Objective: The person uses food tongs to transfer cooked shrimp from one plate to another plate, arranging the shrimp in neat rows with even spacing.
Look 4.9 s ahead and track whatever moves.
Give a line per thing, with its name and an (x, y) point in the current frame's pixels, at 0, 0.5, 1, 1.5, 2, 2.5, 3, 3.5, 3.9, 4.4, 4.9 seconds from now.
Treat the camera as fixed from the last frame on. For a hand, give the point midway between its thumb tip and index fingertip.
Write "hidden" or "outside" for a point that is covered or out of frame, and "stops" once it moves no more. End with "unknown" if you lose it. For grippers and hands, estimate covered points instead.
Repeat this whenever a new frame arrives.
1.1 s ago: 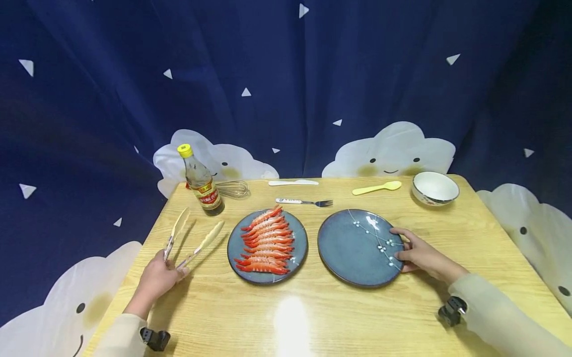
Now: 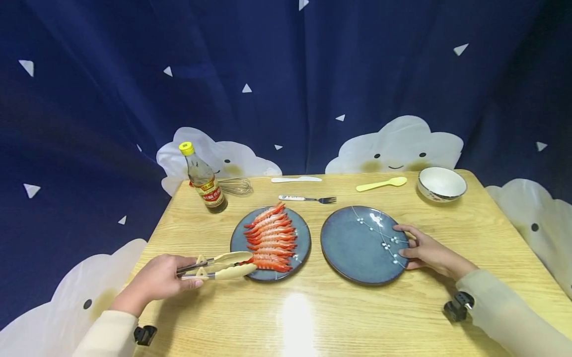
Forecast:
cream-tipped metal tongs: (214, 266) (220, 264) (224, 267) (233, 256) (295, 221) (321, 216) (327, 221) (327, 220) (304, 215) (235, 254) (225, 259)
cooked red shrimp: (266, 265) (266, 265) (273, 262) (283, 251) (337, 223) (356, 220) (361, 226) stops
left hand: (203, 272) (205, 267) (210, 271) (220, 259) (281, 221) (307, 214) (312, 219) (310, 220) (291, 215) (223, 255) (211, 263)

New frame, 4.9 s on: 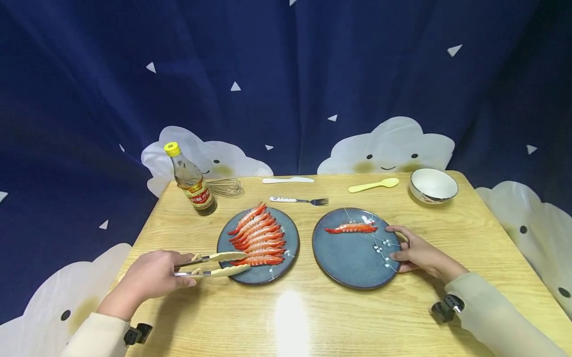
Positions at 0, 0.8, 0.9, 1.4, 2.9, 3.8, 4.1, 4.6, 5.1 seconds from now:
cream-tipped metal tongs: (213, 265) (216, 266) (215, 266) (219, 259) (318, 226) (319, 223) (321, 219) (323, 221) (266, 224)
cooked red shrimp: (260, 261) (260, 261) (263, 258) (272, 249) (357, 236) stops
left hand: (198, 269) (200, 271) (199, 272) (205, 264) (302, 224) (305, 218) (306, 218) (307, 218) (254, 226)

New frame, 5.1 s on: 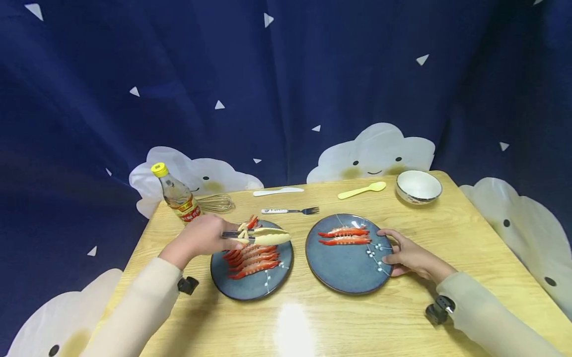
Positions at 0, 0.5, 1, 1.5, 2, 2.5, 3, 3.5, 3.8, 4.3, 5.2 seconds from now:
cream-tipped metal tongs: (257, 236) (208, 270) (209, 279) (210, 280) (213, 274) (259, 247) (302, 248) (307, 245) (308, 244) (300, 236) (205, 267)
cooked red shrimp: (255, 268) (255, 268) (255, 268) (256, 266) (264, 259) (310, 242) (347, 249) stops
left hand: (245, 239) (194, 277) (193, 286) (194, 287) (198, 278) (243, 251) (285, 251) (292, 247) (292, 244) (284, 238) (190, 277)

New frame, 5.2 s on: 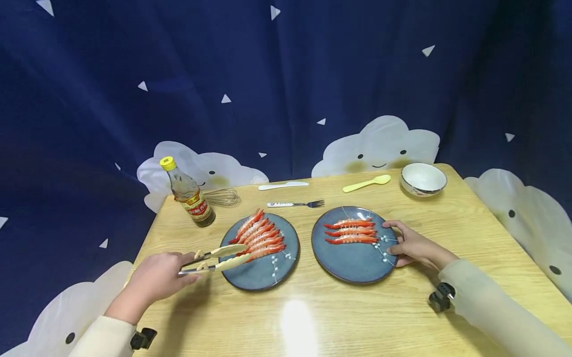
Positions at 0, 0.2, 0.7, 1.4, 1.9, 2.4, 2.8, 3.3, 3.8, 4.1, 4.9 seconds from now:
cream-tipped metal tongs: (215, 259) (217, 264) (221, 267) (220, 269) (229, 256) (283, 249) (307, 243) (311, 241) (316, 237) (313, 232) (247, 230)
cooked red shrimp: (264, 252) (264, 252) (264, 252) (266, 251) (280, 240) (333, 248) (354, 248) stops
left hand: (201, 268) (203, 272) (206, 274) (206, 277) (215, 264) (266, 250) (291, 245) (291, 243) (299, 237) (294, 234) (234, 234)

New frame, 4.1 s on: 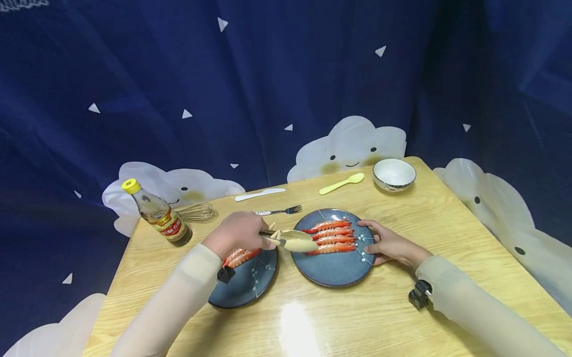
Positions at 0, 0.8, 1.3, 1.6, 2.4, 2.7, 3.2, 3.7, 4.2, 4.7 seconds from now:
cream-tipped metal tongs: (290, 240) (222, 245) (201, 273) (198, 274) (200, 283) (200, 277) (229, 260) (269, 258) (289, 251) (289, 247)
cooked red shrimp: (242, 257) (242, 257) (242, 257) (242, 257) (244, 260) (247, 255) (277, 244) (316, 255) (331, 254) (330, 253)
left hand: (271, 244) (208, 250) (187, 280) (185, 284) (186, 295) (186, 287) (214, 265) (250, 261) (272, 248) (273, 244)

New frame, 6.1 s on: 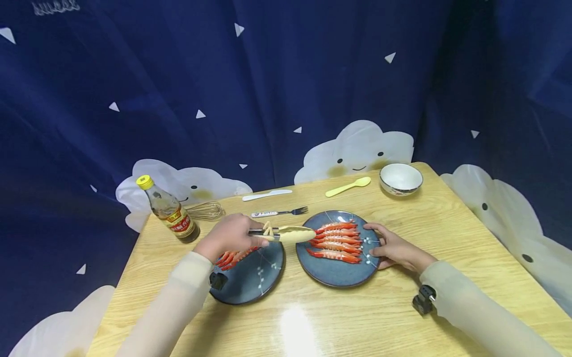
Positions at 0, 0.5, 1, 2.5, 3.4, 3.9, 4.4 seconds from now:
cream-tipped metal tongs: (283, 234) (218, 254) (213, 267) (260, 239) (289, 258) (298, 261) (310, 260)
cooked red shrimp: (247, 250) (247, 250) (247, 250) (307, 234) (333, 264) (337, 265) (340, 263)
left hand: (269, 236) (205, 257) (199, 272) (245, 246) (273, 256) (283, 259) (296, 259)

